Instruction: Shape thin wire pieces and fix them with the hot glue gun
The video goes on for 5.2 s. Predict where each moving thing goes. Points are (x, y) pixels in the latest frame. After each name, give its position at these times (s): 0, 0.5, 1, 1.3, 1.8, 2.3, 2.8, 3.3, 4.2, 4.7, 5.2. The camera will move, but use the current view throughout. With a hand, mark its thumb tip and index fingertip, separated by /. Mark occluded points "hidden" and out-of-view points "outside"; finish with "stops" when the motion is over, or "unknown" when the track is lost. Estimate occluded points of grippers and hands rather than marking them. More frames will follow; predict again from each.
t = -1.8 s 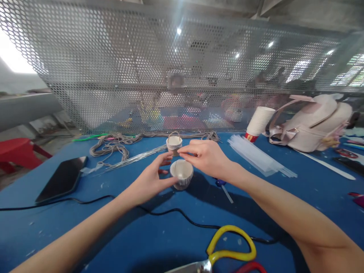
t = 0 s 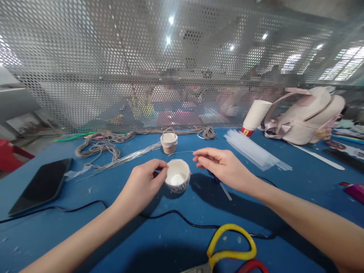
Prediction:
lace-wrapped short paper cup: (177, 176) (175, 173) (174, 168) (171, 164) (172, 166) (172, 164) (172, 163) (171, 161) (171, 162) (172, 167) (171, 170)
thin silver wire piece: (182, 152) (183, 150) (179, 149) (176, 145) (176, 147) hidden hidden hidden hidden hidden (182, 154)
left hand: (168, 169)/(170, 172) (165, 167)/(167, 171) (162, 163)/(164, 167) (158, 159)/(161, 164) (161, 163)/(163, 168) (159, 160)/(162, 166) (160, 160)/(163, 166) (159, 159)/(161, 165) (159, 160)/(161, 165) (162, 164)/(163, 168) (160, 165)/(162, 167)
right hand: (200, 161)/(192, 158) (200, 162)/(197, 165) (193, 162)/(183, 158) (190, 161)/(180, 157) (188, 163)/(178, 154) (187, 161)/(176, 157) (186, 161)/(177, 159) (184, 159)/(176, 162) (185, 161)/(183, 160) (186, 158)/(183, 158) (188, 158)/(186, 157)

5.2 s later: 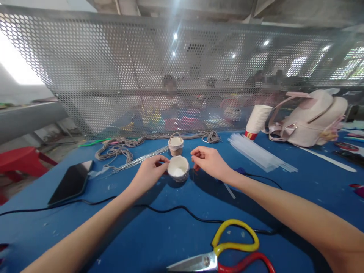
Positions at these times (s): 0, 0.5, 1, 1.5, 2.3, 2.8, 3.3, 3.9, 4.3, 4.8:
thin silver wire piece: (188, 155) (188, 156) (197, 167) (190, 155) (188, 151) (187, 151) (188, 148) (189, 147) (189, 150) (189, 146)
left hand: (169, 164)/(171, 166) (169, 167)/(170, 169) (174, 162)/(173, 164) (175, 162)/(175, 163) (172, 162)/(174, 165) (171, 163)/(174, 165) (171, 166)/(173, 166) (171, 165)/(173, 165) (173, 165)/(175, 164) (175, 165)/(177, 165)
right hand: (193, 159)/(191, 158) (193, 159)/(191, 159) (195, 158)/(194, 156) (193, 162)/(189, 161) (193, 168)/(188, 167) (193, 166)/(189, 165) (193, 166)/(188, 164) (192, 161)/(193, 159) (193, 161)/(187, 156) (195, 150)/(189, 150)

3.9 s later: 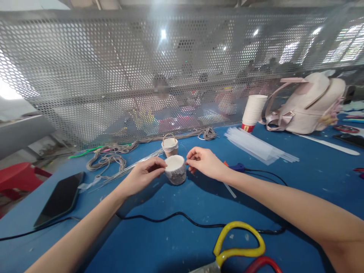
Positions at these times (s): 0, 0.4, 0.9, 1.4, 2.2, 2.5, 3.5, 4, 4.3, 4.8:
lace-wrapped short paper cup: (176, 170) (177, 171) (178, 174) (177, 180) (177, 175) (176, 176) (176, 175) (176, 175) (176, 175) (175, 171)
thin silver wire piece: (183, 149) (183, 151) (181, 147) (180, 150) (184, 157) (183, 156) (182, 156) (182, 155) (183, 155) (190, 145)
left hand: (165, 170)/(167, 170) (167, 170)/(169, 168) (168, 170)/(171, 169) (165, 173)/(168, 171) (159, 166)/(170, 170) (161, 165)/(169, 175) (161, 165)/(167, 177) (162, 165)/(167, 177) (162, 165)/(167, 177) (168, 170)/(170, 163)
right hand: (188, 162)/(188, 160) (189, 163)/(182, 157) (188, 151)/(182, 152) (187, 159)/(181, 153) (188, 164)/(183, 161) (188, 164)/(183, 161) (191, 169)/(182, 158) (191, 172)/(182, 156) (191, 174)/(181, 157) (198, 161)/(189, 145)

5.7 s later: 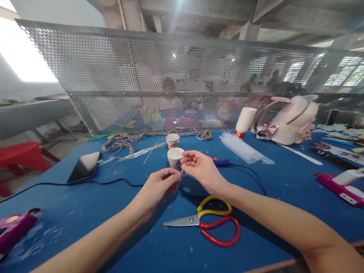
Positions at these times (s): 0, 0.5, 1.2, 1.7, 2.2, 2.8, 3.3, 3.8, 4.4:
thin silver wire piece: (181, 171) (176, 172) (163, 166) (161, 162) (165, 166) (175, 170) (178, 172) (178, 174) (180, 174)
scissors with red and yellow handles: (200, 220) (200, 220) (200, 220) (195, 189) (186, 190) (189, 193) (189, 194) stops
left hand: (184, 175)/(183, 180) (176, 180)/(172, 185) (162, 177)/(159, 182) (162, 173)/(159, 178) (168, 178)/(163, 184) (172, 184)/(170, 187) (174, 185)/(172, 189) (176, 187)/(172, 191) (177, 188)/(173, 191)
right hand: (182, 169)/(182, 157) (182, 178)/(180, 167) (233, 220)/(212, 218) (192, 200)/(192, 185) (179, 204)/(182, 189) (184, 214)/(185, 193) (186, 213)/(185, 197) stops

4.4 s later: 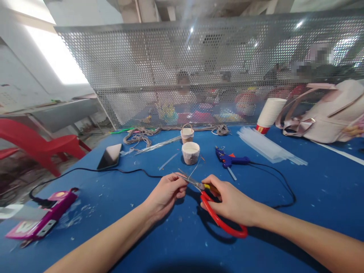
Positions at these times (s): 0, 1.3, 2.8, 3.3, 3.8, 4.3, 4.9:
thin silver wire piece: (195, 168) hidden (172, 184) (182, 159) (180, 172) (175, 162) (172, 187)
scissors with red and yellow handles: (205, 191) (201, 213) stops
left hand: (192, 182)/(187, 184) (165, 166)/(164, 168) (168, 130)/(165, 127) (163, 145)/(167, 143) (173, 171)/(178, 177) (161, 164)/(164, 166) (153, 152)/(154, 154)
right hand: (202, 205)/(202, 193) (214, 224)/(205, 213) (187, 189)/(186, 193) (185, 162)/(189, 168) (182, 176)/(184, 180) (189, 165)/(191, 168) (177, 197)/(178, 201)

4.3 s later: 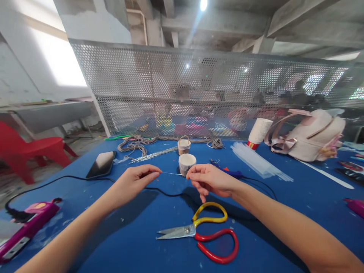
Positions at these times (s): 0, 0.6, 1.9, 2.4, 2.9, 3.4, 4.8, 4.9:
thin silver wire piece: (173, 174) (170, 199) hidden hidden hidden hidden (150, 238) (150, 239)
left hand: (160, 175)/(162, 177) (153, 163)/(154, 165) (174, 189)/(169, 196) (180, 194)/(178, 200) (162, 179)/(155, 198) (165, 187)/(164, 185) (162, 183)/(162, 181) (162, 183)/(162, 180)
right hand: (187, 177)/(188, 180) (174, 211)/(175, 216) (201, 183)/(196, 184) (177, 164)/(173, 166) (139, 154)/(139, 151) (126, 154)/(128, 150) (121, 148)/(123, 146) (122, 145)/(124, 144)

